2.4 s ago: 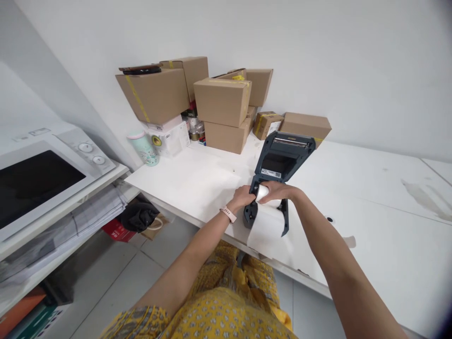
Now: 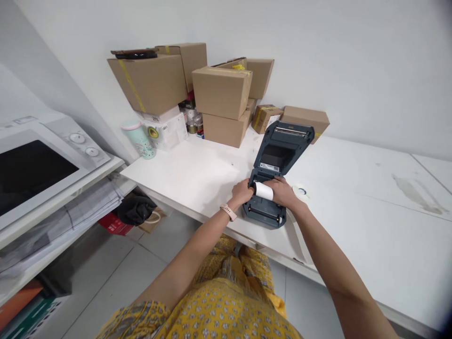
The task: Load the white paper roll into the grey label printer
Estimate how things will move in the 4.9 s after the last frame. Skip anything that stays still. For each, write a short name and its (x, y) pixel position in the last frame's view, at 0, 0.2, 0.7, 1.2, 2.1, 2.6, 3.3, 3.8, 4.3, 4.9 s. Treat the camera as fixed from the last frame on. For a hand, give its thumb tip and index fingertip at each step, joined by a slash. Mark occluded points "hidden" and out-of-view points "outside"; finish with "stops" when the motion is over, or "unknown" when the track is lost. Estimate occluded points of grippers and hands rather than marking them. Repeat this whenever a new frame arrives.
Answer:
grey label printer: (270, 181) (270, 180) (270, 180) (270, 180) (270, 178) (270, 178) (271, 179) (270, 190) stops
narrow white paper roll: (264, 191) (266, 193) (265, 193) (265, 194) (266, 192) (266, 191) (274, 193) (274, 193) (274, 193) (276, 200)
left hand: (251, 189)/(253, 182) (251, 188)/(253, 182) (251, 189)/(254, 183) (251, 189)/(254, 184) (258, 190)/(256, 184) (258, 190)/(255, 180) (263, 213)/(246, 194) (263, 216)/(247, 194) (260, 217)/(239, 193) (268, 217)/(271, 217)
right hand: (265, 192)/(260, 188) (268, 195)/(261, 197) (264, 207)/(255, 197) (260, 216)/(255, 208) (264, 217)/(255, 211) (262, 224)/(253, 213) (307, 121)/(307, 112) (287, 196)/(285, 179) (279, 209)/(279, 194) (288, 191)/(282, 181)

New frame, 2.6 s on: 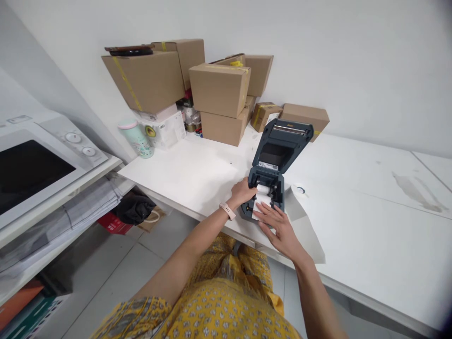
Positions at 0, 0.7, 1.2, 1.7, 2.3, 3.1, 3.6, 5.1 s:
grey label printer: (268, 177) (269, 178) (268, 189) (270, 191) (270, 189) (268, 191) (270, 190) (268, 193)
narrow white paper roll: (263, 191) (269, 193) (269, 193) (269, 193) (270, 202) (268, 222) hidden (261, 227)
left hand: (256, 189)/(253, 179) (261, 212)/(245, 193) (261, 215)/(245, 193) (258, 217)/(237, 192) (266, 217)/(269, 217) (259, 229)/(266, 229) (254, 203)/(262, 196) (260, 223)/(256, 235)
right hand: (260, 224)/(251, 213) (305, 119)/(306, 110) (285, 195)/(283, 179) (277, 208)/(276, 194) (286, 191)/(280, 181) (272, 217)/(270, 203) (281, 220)/(271, 205) (281, 214)/(271, 202)

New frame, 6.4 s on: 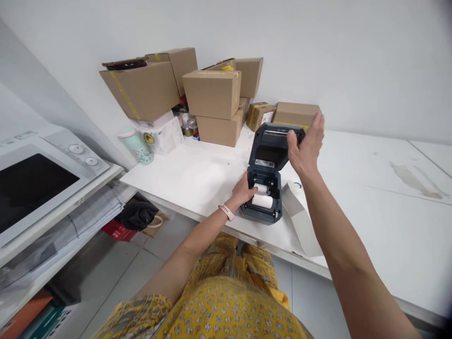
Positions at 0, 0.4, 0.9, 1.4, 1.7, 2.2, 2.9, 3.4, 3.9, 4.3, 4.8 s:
wide white paper roll: (295, 188) (295, 188) (295, 188) (295, 188) (295, 188) (296, 188) (261, 182) stops
narrow white paper roll: (261, 191) (260, 189) (292, 182) (324, 209) (306, 206) stops
left hand: (258, 188)/(250, 171) (252, 188)/(248, 171) (247, 187)/(244, 172) (247, 187)/(248, 172) (247, 187)/(248, 172) (246, 187)/(248, 173) (246, 187)/(248, 173) (245, 188)/(248, 173) (246, 187)/(248, 173) (247, 188)/(248, 174) (279, 200)/(277, 197)
right hand: (292, 135)/(315, 113) (260, 188)/(259, 187) (291, 194)/(284, 184) (318, 212)/(320, 207) (328, 210)/(332, 198) (288, 192)/(293, 185) (262, 192)/(257, 175) (260, 194)/(255, 179) (256, 189)/(252, 176) (294, 122)/(293, 111) (292, 125)/(286, 118)

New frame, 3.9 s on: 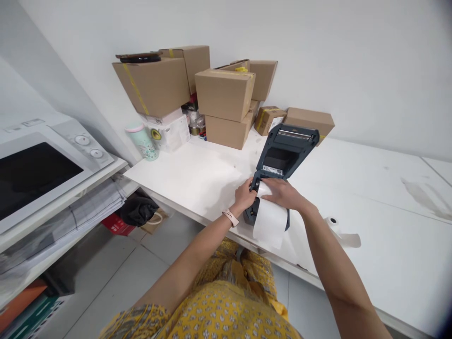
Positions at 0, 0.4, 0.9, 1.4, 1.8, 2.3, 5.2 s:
grey label printer: (273, 177) (274, 180) (274, 180) (275, 179) (274, 181) (274, 181) (273, 198)
wide white paper roll: (266, 190) (269, 193) (271, 191) (270, 193) (270, 193) (270, 193) (267, 238)
left hand: (253, 192)/(255, 178) (254, 193)/(256, 179) (289, 209)/(285, 205) (290, 245)/(283, 212) (284, 246)/(280, 219) (291, 244)/(283, 217) (267, 236)/(264, 238)
right hand: (264, 195)/(260, 181) (312, 129)/(311, 118) (309, 132)/(302, 124) (309, 135)/(302, 125) (309, 148)/(305, 133) (308, 144)/(305, 129) (287, 227)/(286, 210)

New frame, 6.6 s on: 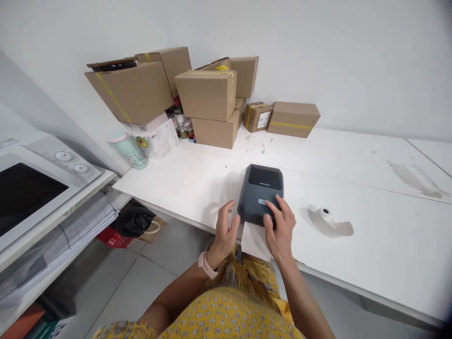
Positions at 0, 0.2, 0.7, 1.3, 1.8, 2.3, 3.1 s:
grey label printer: (262, 194) (262, 197) (266, 192) (265, 175) (265, 176) stops
wide white paper roll: (255, 240) (255, 240) (255, 240) (255, 240) (255, 240) (258, 189) (306, 185)
left hand: (236, 216)/(234, 204) (245, 214)/(239, 197) (243, 205)/(239, 190) (248, 193)/(246, 176) (248, 191)/(248, 177) unknown
right hand: (267, 216)/(267, 203) (282, 222)/(287, 206) (287, 215)/(292, 196) (285, 134)/(307, 114) (271, 162)/(268, 154) (251, 197)/(251, 181) (300, 193)/(293, 168)

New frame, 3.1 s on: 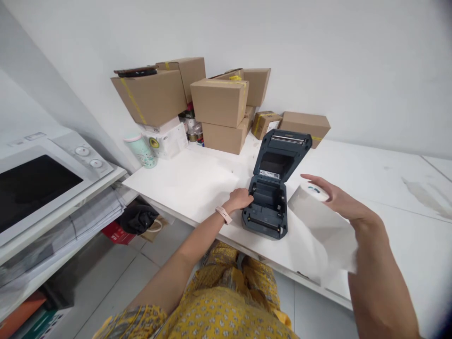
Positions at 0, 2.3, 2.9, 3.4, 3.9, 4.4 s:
right hand: (306, 202)/(300, 177) (262, 202)/(260, 198) (256, 221)/(256, 210) (254, 222)/(256, 208) (254, 222)/(254, 211) (254, 223)/(254, 212)

